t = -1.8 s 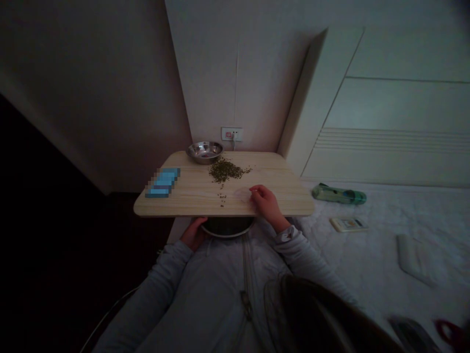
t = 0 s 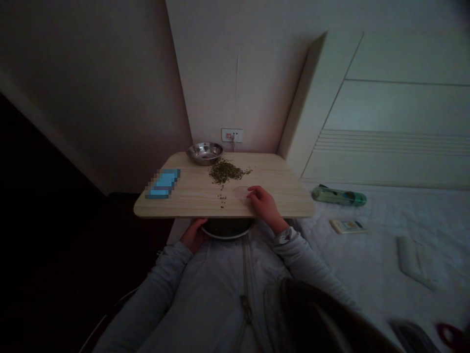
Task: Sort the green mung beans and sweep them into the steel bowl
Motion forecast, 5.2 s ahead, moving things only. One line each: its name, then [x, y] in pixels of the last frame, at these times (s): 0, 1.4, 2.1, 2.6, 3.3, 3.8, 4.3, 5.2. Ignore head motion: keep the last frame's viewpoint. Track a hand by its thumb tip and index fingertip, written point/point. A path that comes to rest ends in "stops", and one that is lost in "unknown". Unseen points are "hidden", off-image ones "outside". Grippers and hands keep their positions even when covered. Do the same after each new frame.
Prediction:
clear plastic scraper: [242, 196] [231, 201] [228, 210] [234, 198] stops
right hand: [252, 197]/[248, 192] [241, 200]/[235, 194] [238, 209]/[230, 203] [245, 197]/[239, 191] stops

